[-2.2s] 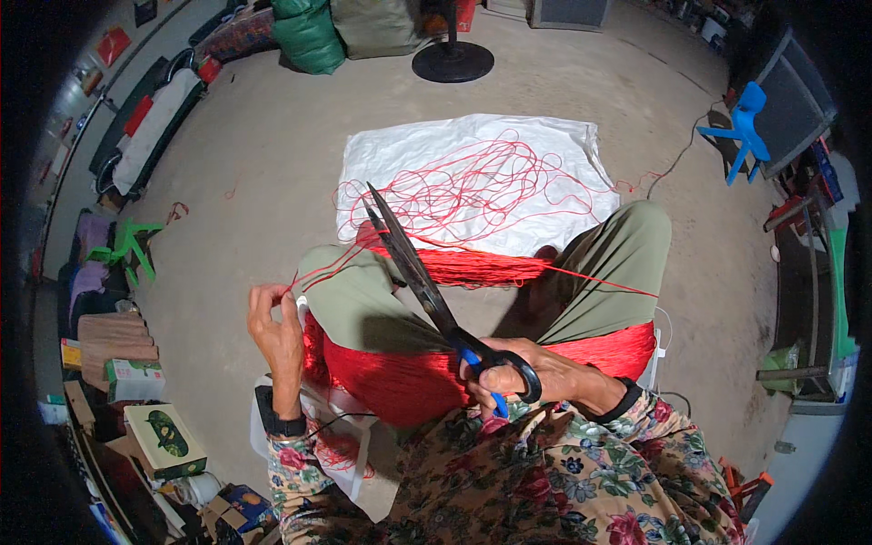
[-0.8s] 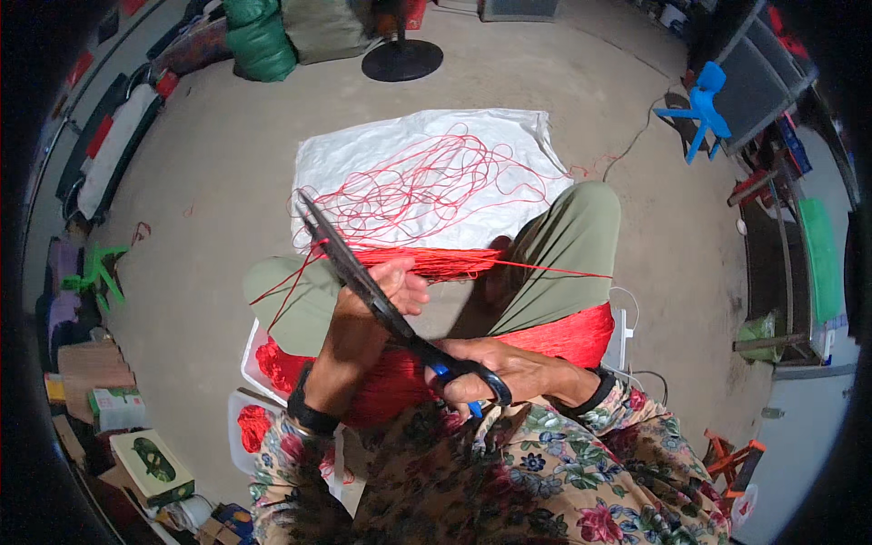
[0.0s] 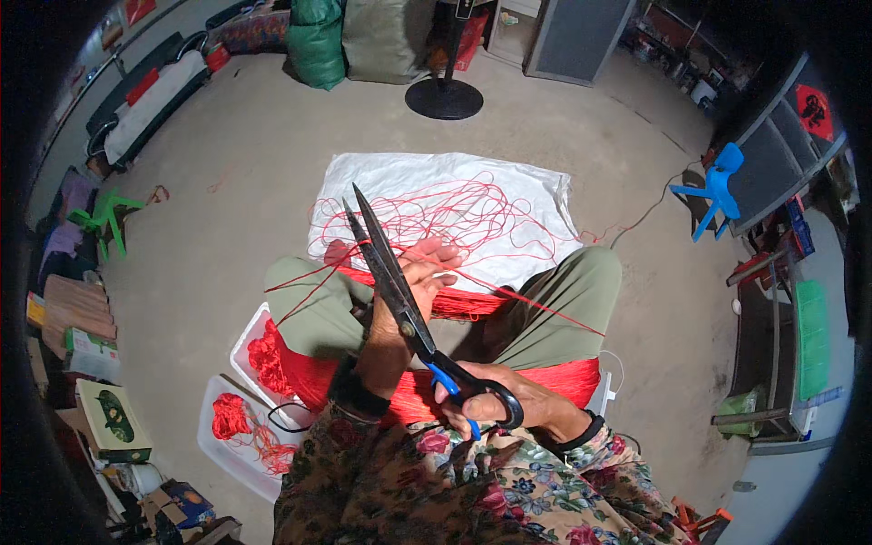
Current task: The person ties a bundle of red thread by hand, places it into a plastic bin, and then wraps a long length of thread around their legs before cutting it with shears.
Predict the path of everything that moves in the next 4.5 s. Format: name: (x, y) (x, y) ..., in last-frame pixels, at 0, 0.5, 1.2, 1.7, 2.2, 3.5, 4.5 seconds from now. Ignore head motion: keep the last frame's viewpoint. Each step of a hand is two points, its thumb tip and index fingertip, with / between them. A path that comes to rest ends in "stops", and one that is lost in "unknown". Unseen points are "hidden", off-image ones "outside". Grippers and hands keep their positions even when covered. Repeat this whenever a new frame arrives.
large black shears with blue grip: (417, 332) (414, 327) (400, 322) (420, 309) (436, 300) (460, 291) (438, 308)
large skein of red thread: (411, 395) (408, 393) (409, 397) (407, 397) (422, 405) (427, 385) (370, 395)
left hand: (433, 268)/(439, 244) (411, 233)/(415, 246) (433, 228)/(449, 229) (423, 249)/(437, 224) (402, 233)/(424, 225) (464, 285)/(454, 281) (153, 209)/(173, 198)
right hand: (464, 409)/(444, 402) (464, 409)/(445, 399) (445, 412)/(438, 398) (467, 401)/(451, 386) (488, 392)/(464, 371) (529, 409)/(494, 368) (497, 418)/(474, 381)

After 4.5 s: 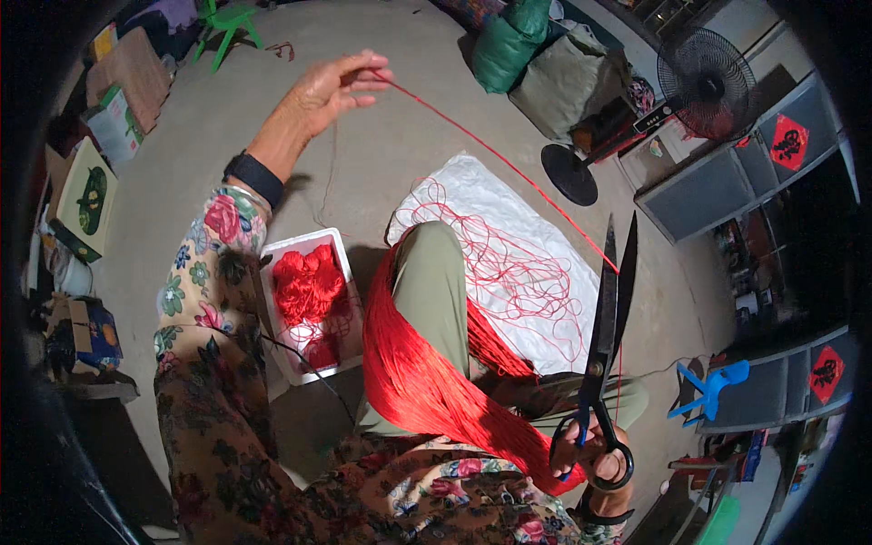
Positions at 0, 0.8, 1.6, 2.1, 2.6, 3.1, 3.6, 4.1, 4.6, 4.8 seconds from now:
large black shears with blue grip: (597, 368) (564, 365) (567, 368) (575, 361) (552, 366) (526, 354) (521, 362) (511, 363) (539, 362) (586, 385)
large skein of red thread: (436, 395) (430, 402) (512, 437) (521, 439) (501, 434) (492, 429) (469, 404) (419, 408) stops
single length of red thread: hidden hidden hidden hidden hidden hidden hidden (521, 334) (367, 137) (383, 141)
left hand: (368, 50)/(385, 62) (556, 252)/(547, 233) (594, 239)/(577, 250) (631, 273)/(607, 279) (594, 275)/(569, 281) (565, 269)/(550, 279) (576, 304)/(560, 311) (541, 285)/(530, 298) (372, 79)/(360, 89) (385, 39)/(382, 50)
right hand: (613, 467)/(573, 434) (557, 463)/(550, 432) (554, 481)/(540, 452) (548, 459)/(540, 435) (532, 458)/(522, 443) (506, 456)/(501, 441) (510, 462)/(506, 431) (504, 454)/(499, 436) (519, 448)/(526, 427) (557, 454)/(548, 433)

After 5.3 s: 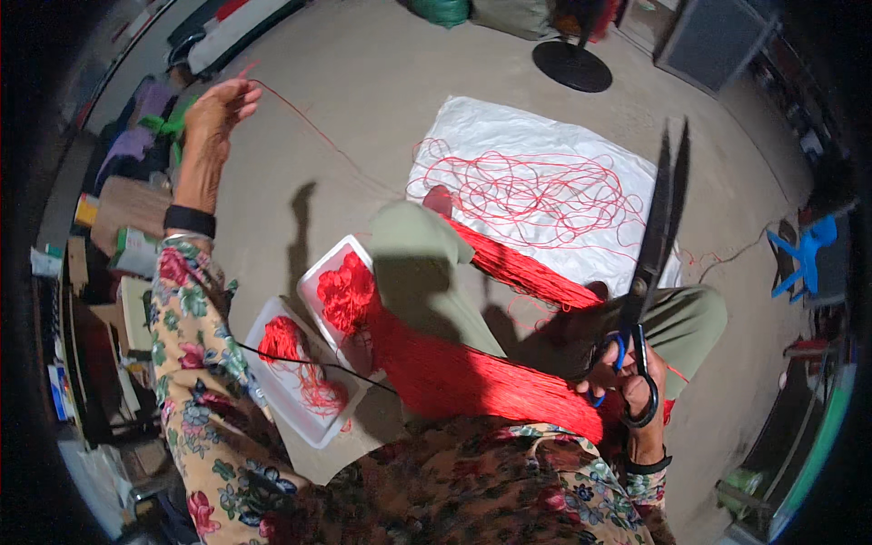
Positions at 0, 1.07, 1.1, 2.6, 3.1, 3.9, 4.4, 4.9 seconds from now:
large black shears with blue grip: (639, 292) (624, 292) (622, 292) (632, 399) (628, 397) hidden hidden hidden
large skein of red thread: (456, 379) (456, 379) (456, 379) (456, 379) (456, 379) (586, 438) (503, 408) (497, 394)
single length of red thread: (316, 131) (301, 291) (300, 293) hidden hidden hidden hidden hidden
left hand: (236, 82)/(245, 82) (261, 346)/(265, 340) (257, 348)/(261, 343) (561, 200)/(558, 197) (638, 352)/(644, 340) (640, 388)/(644, 381) (622, 432)/(641, 412) (630, 409)/(644, 395)
right hand: (635, 388)/(607, 358) (632, 384)/(603, 358) (632, 384)/(603, 359) (615, 403)/(607, 414) (605, 402)/(607, 414) (598, 392)/(602, 399) (602, 400)/(605, 406) (704, 387)/(699, 381)

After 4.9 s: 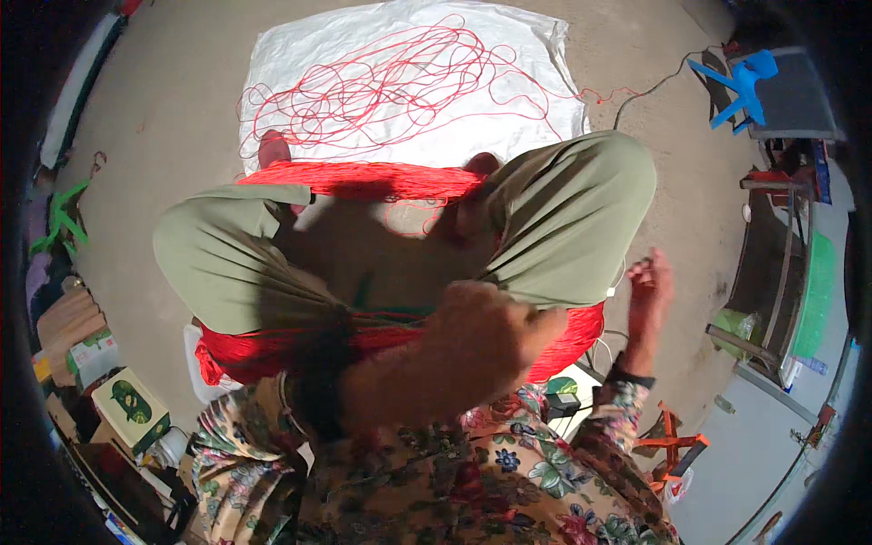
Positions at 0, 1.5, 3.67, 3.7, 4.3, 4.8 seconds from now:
large skein of red thread: (381, 341) (398, 367) (308, 357) (304, 356) (304, 325) (394, 283)
left hand: (529, 348)/(547, 324) (374, 88)/(394, 102) (121, 141)/(131, 136) (123, 142)/(134, 137) (114, 166)/(125, 161) (103, 165)/(116, 159)
right hand: (660, 260)/(651, 251) (691, 14)/(683, 19) (784, 133)/(776, 124) (790, 137)/(782, 126) (751, 120)/(744, 116) (681, 112)/(677, 121)

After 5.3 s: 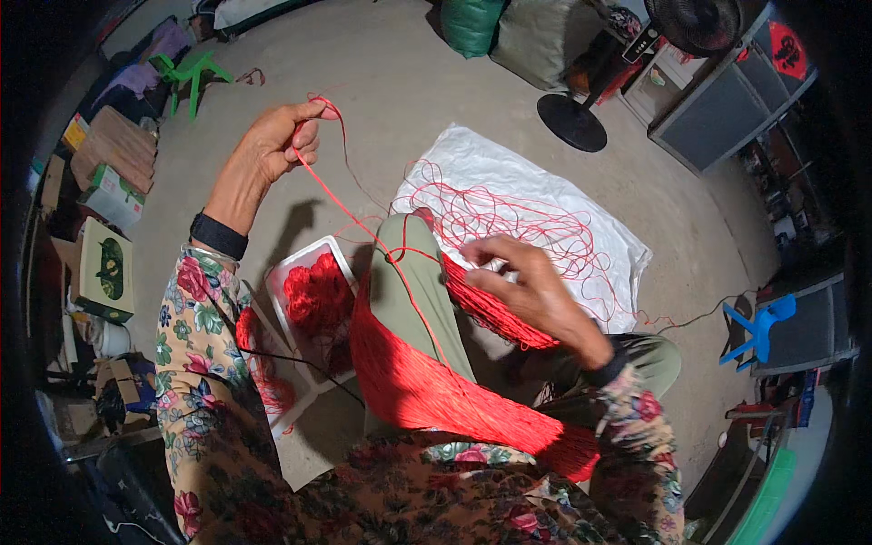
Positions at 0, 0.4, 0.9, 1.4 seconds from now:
large skein of red thread: (443, 398) (431, 395) stops
left hand: (319, 98)/(332, 113) (330, 108)/(340, 120) (382, 184)/(380, 175) (424, 246)/(429, 236)
right hand: (474, 277)/(475, 256) (437, 266)/(442, 263) (432, 255)/(438, 257) (440, 247)/(452, 242)

